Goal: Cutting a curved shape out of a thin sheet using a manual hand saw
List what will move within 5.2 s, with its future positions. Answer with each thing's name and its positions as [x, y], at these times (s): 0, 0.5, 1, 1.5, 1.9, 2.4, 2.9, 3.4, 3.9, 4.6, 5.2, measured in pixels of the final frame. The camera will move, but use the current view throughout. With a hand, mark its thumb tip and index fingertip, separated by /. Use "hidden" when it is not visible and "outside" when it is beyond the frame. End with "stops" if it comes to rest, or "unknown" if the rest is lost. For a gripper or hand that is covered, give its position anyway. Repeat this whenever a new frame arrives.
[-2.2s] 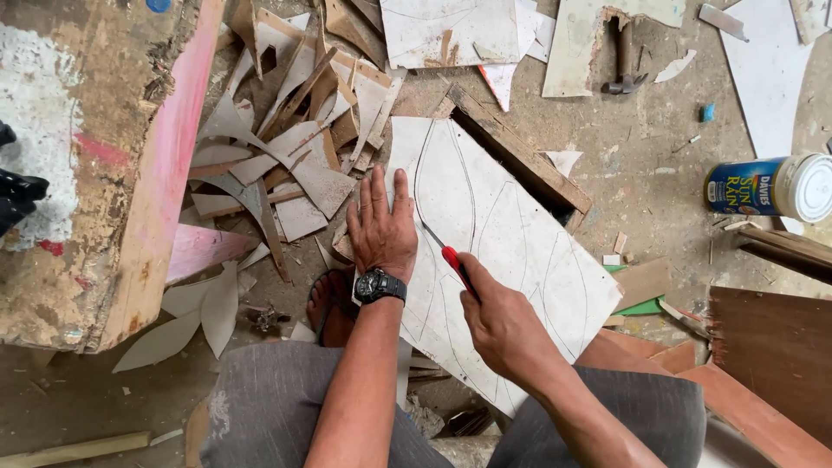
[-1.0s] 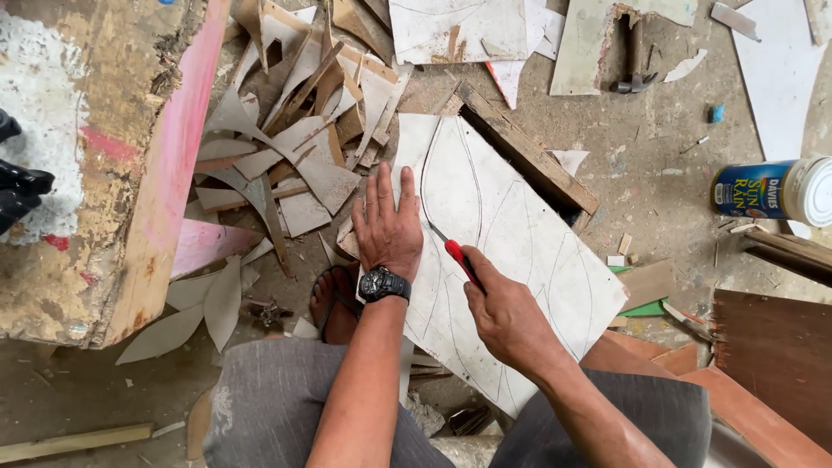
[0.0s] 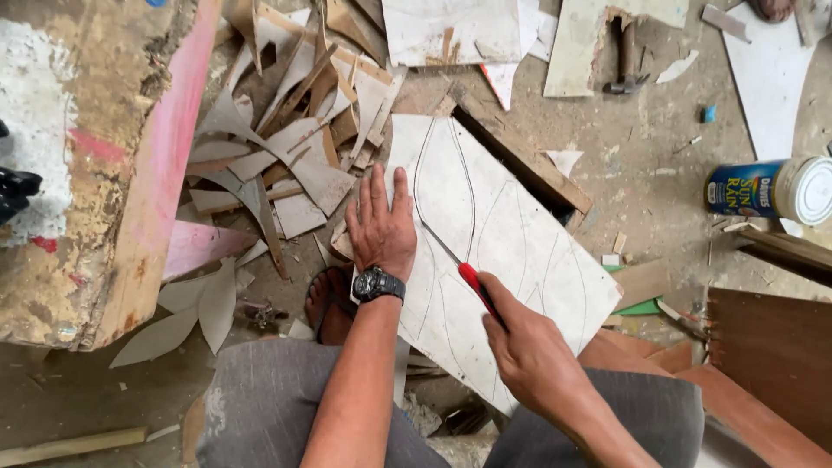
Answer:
red-handled hand saw: [467, 272] [459, 268] [445, 253] [462, 268] [476, 287] [450, 260] [488, 298] [442, 251] [481, 295] [438, 250] [465, 281]
right hand: [484, 316]/[472, 280] [478, 308]/[458, 269] [460, 292]/[453, 251] [479, 311]/[469, 270] [496, 331]/[474, 282] [465, 300]/[458, 257] [514, 352]/[503, 297] [457, 289]/[449, 250] [507, 349]/[496, 295] [452, 291]/[446, 253] [482, 323]/[471, 282]

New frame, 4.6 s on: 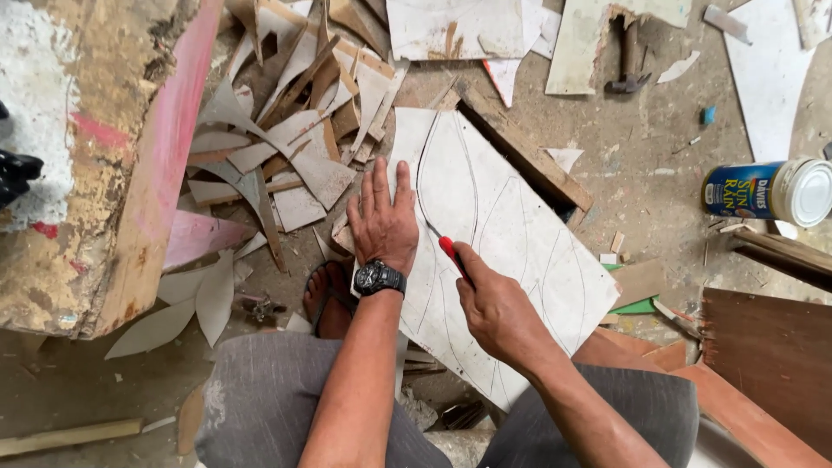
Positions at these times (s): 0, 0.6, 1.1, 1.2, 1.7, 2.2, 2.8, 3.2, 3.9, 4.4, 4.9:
red-handled hand saw: [447, 246] [474, 277] [454, 260] [448, 252] [474, 274] [449, 249] [499, 298] [451, 254] [450, 253] [455, 257] [466, 270]
right hand: [461, 287]/[454, 249] [490, 319]/[479, 279] [470, 298]/[455, 259] [465, 289]/[452, 254] [476, 301]/[468, 255] [463, 287]/[453, 249] [523, 351]/[512, 298] [466, 293]/[457, 253] [461, 294]/[455, 254] [470, 297]/[464, 257] [485, 309]/[465, 272]

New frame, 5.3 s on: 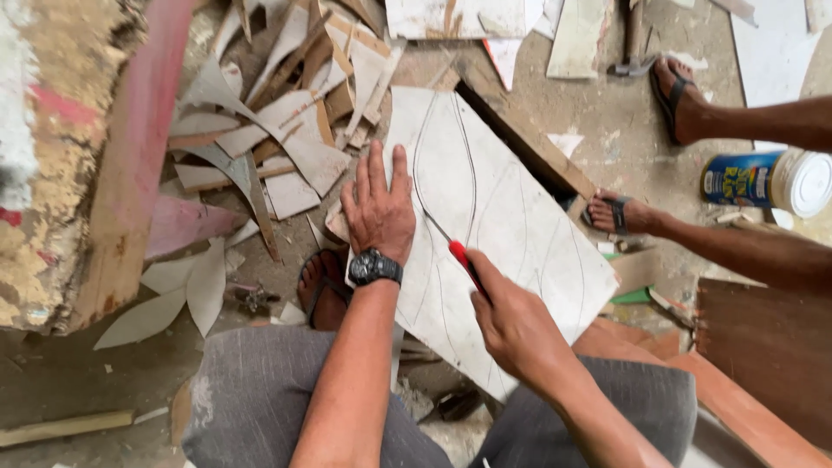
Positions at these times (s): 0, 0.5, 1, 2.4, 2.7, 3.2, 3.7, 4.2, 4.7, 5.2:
red-handled hand saw: [458, 250] [471, 263] [484, 282] [502, 309] [451, 245] [483, 284] [448, 241] [495, 299] [451, 250] [496, 305]
right hand: [472, 292]/[458, 248] [489, 308]/[469, 262] [505, 332]/[487, 276] [527, 369]/[522, 312] [466, 286]/[453, 246] [505, 336]/[493, 289] [465, 280]/[452, 238] [519, 357]/[510, 304] [465, 292]/[457, 250] [518, 362]/[513, 303]

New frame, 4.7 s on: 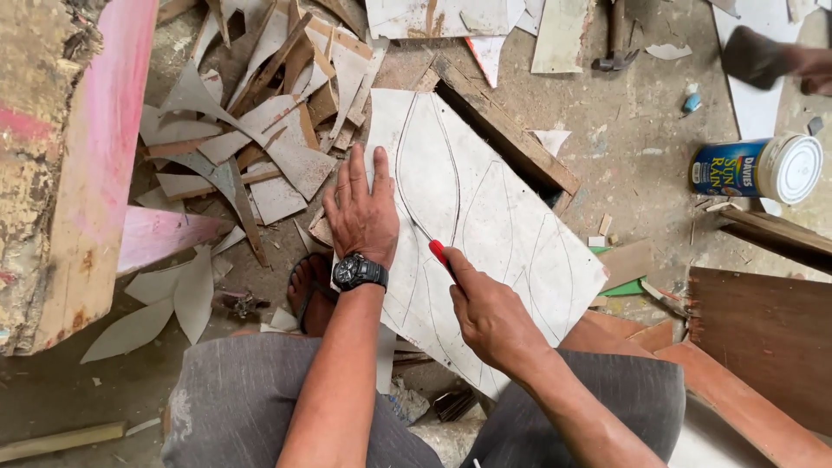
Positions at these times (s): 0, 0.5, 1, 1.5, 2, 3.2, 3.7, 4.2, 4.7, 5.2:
red-handled hand saw: [437, 248] [484, 302] [437, 248] [433, 242] [470, 285] [441, 247] [467, 274] [471, 285] [462, 266] [483, 298]
right hand: [452, 291]/[443, 249] [508, 360]/[501, 300] [456, 293]/[445, 250] [451, 285]/[444, 242] [498, 338]/[488, 286] [459, 293]/[443, 242] [484, 325]/[476, 277] [490, 338]/[479, 284] [483, 319]/[466, 263] [506, 359]/[489, 296]

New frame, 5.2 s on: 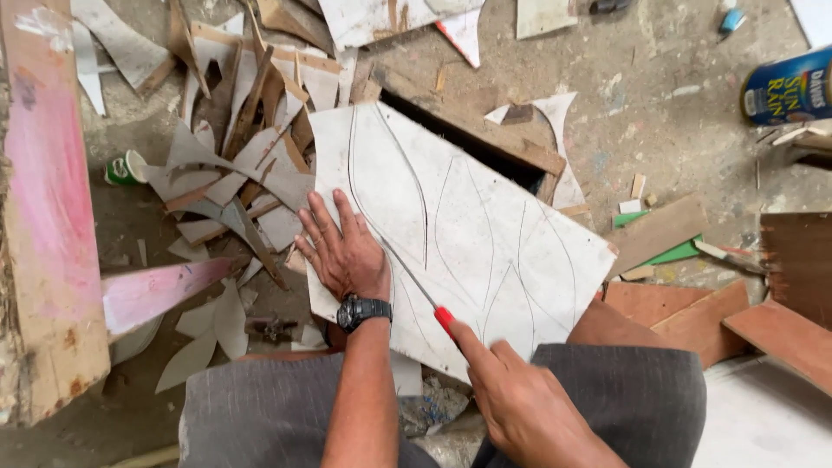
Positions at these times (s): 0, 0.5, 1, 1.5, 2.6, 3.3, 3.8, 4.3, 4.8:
red-handled hand saw: [443, 316] [418, 280] [455, 329] [409, 271] [414, 275] [463, 329] [423, 282] [401, 259] [462, 330]
right hand: [473, 377]/[449, 313] [449, 333]/[421, 278] [484, 390]/[461, 323] [441, 324]/[414, 267] [440, 321]/[414, 271] [493, 393]/[469, 326] [449, 327]/[424, 280] [421, 297]/[408, 259] [488, 392]/[470, 324]

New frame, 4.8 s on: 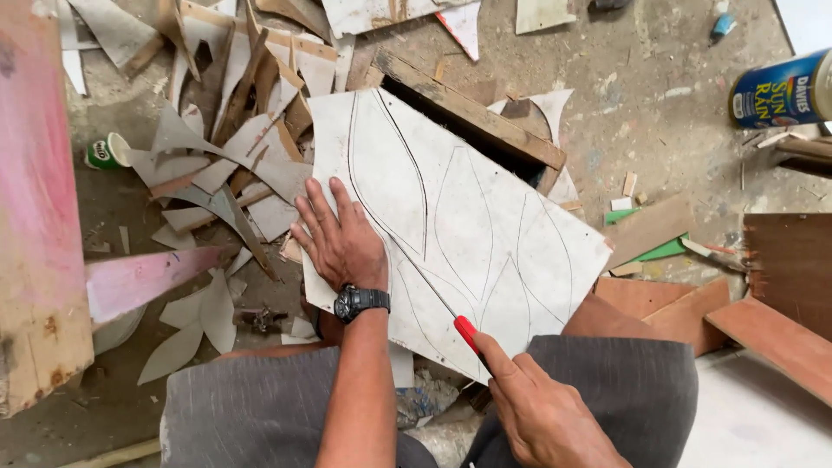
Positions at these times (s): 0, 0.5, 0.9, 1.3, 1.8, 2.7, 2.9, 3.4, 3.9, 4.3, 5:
red-handled hand saw: [463, 326] [406, 255] [451, 312] [422, 272] [424, 291] [407, 263] [435, 297] [421, 272] [416, 268] [444, 308] [414, 264]
right hand: [489, 389]/[471, 320] [431, 297]/[407, 251] [476, 372]/[454, 309] [447, 318]/[423, 270] [450, 348]/[428, 290] [432, 310]/[410, 258] [459, 353]/[437, 296] [447, 315]/[422, 270] [443, 317]/[419, 264] [472, 374]/[450, 307] [446, 312]/[417, 262]

